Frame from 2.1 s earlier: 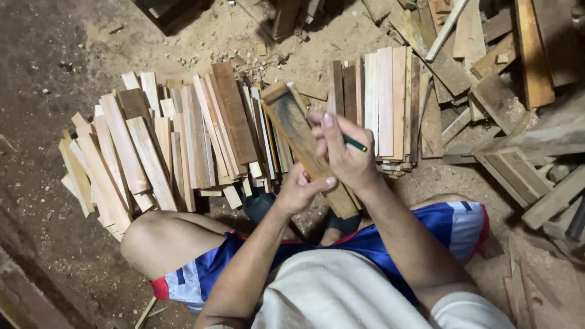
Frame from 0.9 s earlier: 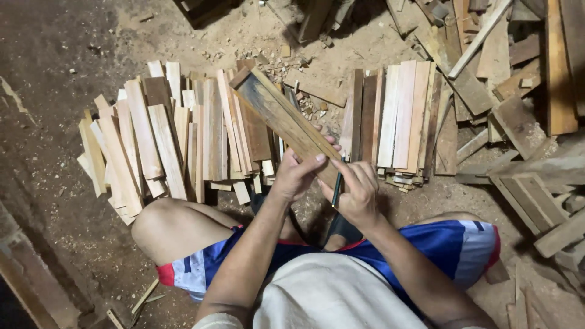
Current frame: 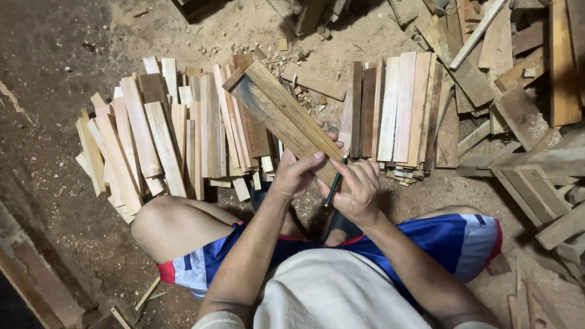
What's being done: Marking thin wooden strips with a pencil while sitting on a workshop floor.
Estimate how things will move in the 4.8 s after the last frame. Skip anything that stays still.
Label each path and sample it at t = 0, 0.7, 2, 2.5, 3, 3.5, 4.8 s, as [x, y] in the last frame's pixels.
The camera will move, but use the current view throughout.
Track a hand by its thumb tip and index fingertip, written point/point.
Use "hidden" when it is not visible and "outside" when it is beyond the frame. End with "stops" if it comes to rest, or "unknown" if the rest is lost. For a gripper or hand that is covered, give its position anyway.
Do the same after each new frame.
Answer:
green pencil: [335, 182] [355, 127] [357, 166] [335, 168] [331, 180] [338, 181] [360, 153]
dark-stained wooden template with end block: [283, 126] [324, 151] [247, 115] [269, 118] [270, 130] [269, 132] [291, 148]
tan-brown wooden strip: [297, 113] [343, 133] [265, 98] [278, 101] [287, 113] [289, 112] [300, 119]
left hand: [321, 156]/[319, 123] [344, 189]/[347, 170] [289, 138]/[282, 100] [306, 140]/[301, 111] [308, 152]/[313, 121] [303, 149]/[312, 118] [329, 178]/[333, 162]
right hand: [320, 177]/[332, 161] [341, 114]/[328, 102] [334, 158]/[325, 156] [314, 163]/[325, 144] [310, 177]/[320, 160] [318, 179]/[328, 161] [349, 136]/[332, 129]

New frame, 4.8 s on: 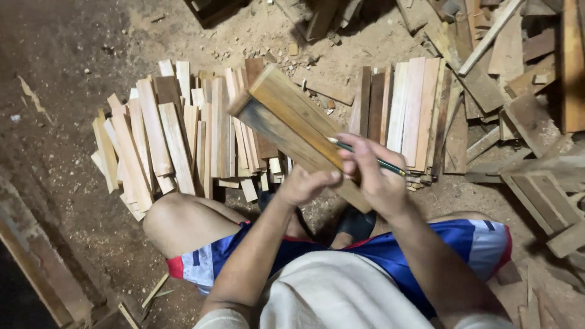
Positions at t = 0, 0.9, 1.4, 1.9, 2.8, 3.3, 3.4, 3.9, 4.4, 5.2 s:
green pencil: [369, 157] [352, 146] [369, 168] [376, 166] [432, 139] [433, 131] [431, 131] [328, 168] [329, 162] [339, 159]
dark-stained wooden template with end block: [300, 152] [307, 155] [264, 138] [289, 134] [343, 143] [337, 141] [332, 142] [294, 128] [303, 126] [311, 116]
tan-brown wooden strip: [311, 123] [316, 123] [280, 113] [326, 121] [427, 96] [435, 87] [441, 85] [423, 102] stops
orange-brown wooden strip: [264, 142] [264, 142] [264, 142] [264, 142] [264, 142] [264, 142] [264, 142] [264, 142] [248, 94] [246, 123]
left hand: [337, 182]/[341, 166] [336, 188]/[339, 170] [299, 155]/[296, 147] [317, 161]/[308, 120] [353, 159]/[359, 135] [349, 155]/[354, 133] [344, 150]/[348, 131] [307, 130]/[309, 121] [272, 138]/[253, 131] [279, 133]/[276, 114]
right hand: [358, 140]/[342, 134] [327, 131]/[314, 136] [347, 156]/[334, 163] [355, 151]/[356, 145] [407, 130]/[434, 125] [417, 119]/[449, 111] [418, 118]/[439, 111] [306, 172]/[317, 154] [305, 163]/[321, 147] [315, 159]/[331, 137]

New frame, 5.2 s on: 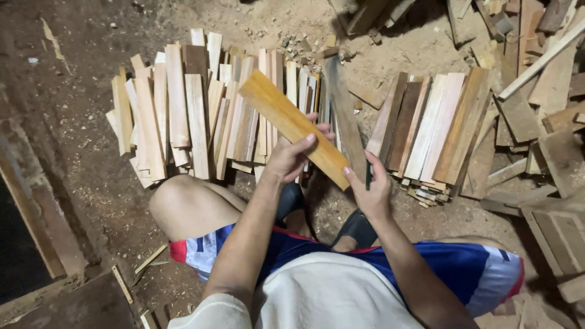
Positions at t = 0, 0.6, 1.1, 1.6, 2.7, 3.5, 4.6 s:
green pencil: [368, 174] [361, 191] [363, 188] [397, 171] [372, 187] [406, 205] [407, 196]
dark-stained wooden template with end block: [347, 123] [317, 140] [316, 141] [327, 150] [311, 134] [327, 127] [355, 185]
orange-brown wooden strip: [295, 130] [310, 144] [319, 134] [330, 142] [319, 124] [338, 111] [368, 169]
left hand: [314, 137]/[313, 115] [343, 167]/[344, 137] [343, 164]/[344, 136] [350, 174]/[352, 146] [344, 160]/[342, 128] [358, 155]/[360, 117] [371, 220]/[379, 192]
right hand: [344, 169]/[364, 149] [339, 183]/[356, 169] [340, 185]/[357, 172] [387, 150]/[369, 139] [348, 180]/[363, 166] [376, 192]/[401, 183] [405, 164]/[374, 160]

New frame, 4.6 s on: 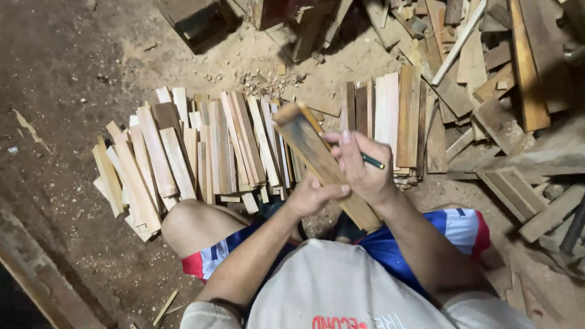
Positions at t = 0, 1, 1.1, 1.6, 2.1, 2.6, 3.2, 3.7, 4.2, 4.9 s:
green pencil: [358, 154] [370, 169] [375, 173] [347, 173] [344, 182] [346, 181] [361, 179] [369, 182] [346, 138] [352, 168]
dark-stained wooden template with end block: [326, 168] [268, 135] [255, 128] [285, 138] [284, 146] [286, 145] [267, 140] [268, 138] [319, 163] [270, 144]
orange-brown wooden strip: [336, 157] [277, 122] [266, 116] [293, 124] [298, 128] [297, 128] [276, 120] [278, 121] [331, 144] [279, 123]
left hand: [345, 193]/[346, 169] [297, 152]/[294, 120] [284, 146]/[278, 113] [313, 148]/[305, 126] [324, 162]/[314, 126] [323, 161]/[313, 127] [292, 146]/[278, 111] [298, 147]/[285, 111] [343, 194]/[343, 171] [308, 161]/[301, 121]
right hand: [349, 130]/[329, 135] [352, 152]/[339, 159] [359, 157]/[347, 165] [324, 171]/[333, 150] [322, 180]/[333, 163] [323, 179]/[334, 160] [335, 177]/[348, 160] [342, 180]/[358, 156] [323, 124]/[311, 118] [334, 162]/[324, 161]

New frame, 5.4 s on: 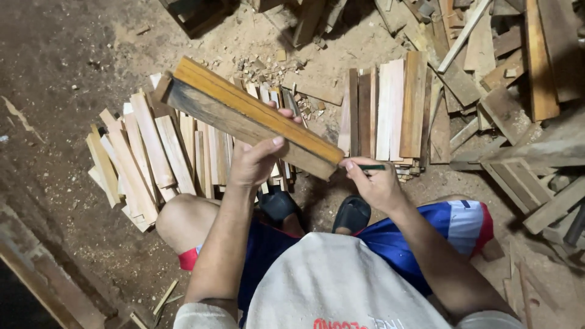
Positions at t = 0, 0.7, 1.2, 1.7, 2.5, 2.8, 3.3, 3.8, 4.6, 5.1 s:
green pencil: [366, 167] [396, 151] [357, 185] [351, 191] [371, 186] [367, 186] [398, 170] [352, 155] [364, 153] [369, 144]
dark-stained wooden template with end block: [247, 130] [367, 67] [317, 124] [305, 142] [285, 138] [281, 140] [301, 145] [302, 153] [251, 137] [283, 147]
orange-brown wooden strip: [260, 111] [309, 132] [313, 134] [320, 118] [297, 113] [293, 113] [315, 120] [310, 125] [264, 110] [294, 122]
left hand: [284, 143]/[271, 104] [265, 119]/[311, 108] [287, 124]/[323, 109] [330, 153]/[329, 122] [301, 135]/[305, 114] [304, 139]/[298, 103] [321, 169]/[320, 150] [331, 177]/[333, 159] [278, 150]/[273, 125] [309, 166]/[307, 141]
right hand: [349, 164]/[342, 162] [364, 143]/[385, 124] [340, 175]/[356, 157] [333, 184]/[348, 168] [345, 179]/[362, 165] [341, 179]/[357, 165] [389, 155]/[374, 140] [328, 138]/[316, 145] [337, 141]/[328, 155] [361, 134]/[344, 126]

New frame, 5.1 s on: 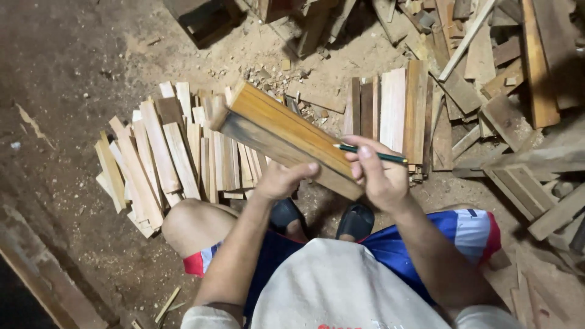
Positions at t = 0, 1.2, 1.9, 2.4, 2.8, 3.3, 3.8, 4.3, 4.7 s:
green pencil: [372, 154] [374, 166] [441, 140] [449, 134] [443, 127] [338, 168] [329, 170] [336, 167] [339, 161]
dark-stained wooden template with end block: [287, 155] [307, 153] [387, 140] [400, 135] [376, 137] [309, 130] [304, 141] [315, 134] [316, 133]
orange-brown wooden strip: [298, 132] [338, 136] [442, 105] [442, 109] [442, 101] [419, 112] stops
left hand: [313, 175]/[311, 150] [324, 155]/[317, 137] [391, 148]/[389, 138] [406, 142]/[404, 132] [378, 141]/[378, 130] [316, 143]/[313, 134] [275, 154]/[267, 158] [286, 150]/[286, 158] [304, 157]/[300, 135]
right hand: [365, 144]/[348, 136] [354, 155]/[354, 154] [424, 133]/[445, 130] [435, 133]/[450, 125] [429, 123]/[452, 116] [313, 178]/[329, 155] [308, 178]/[320, 162] [317, 171]/[329, 157] [314, 171]/[325, 153]

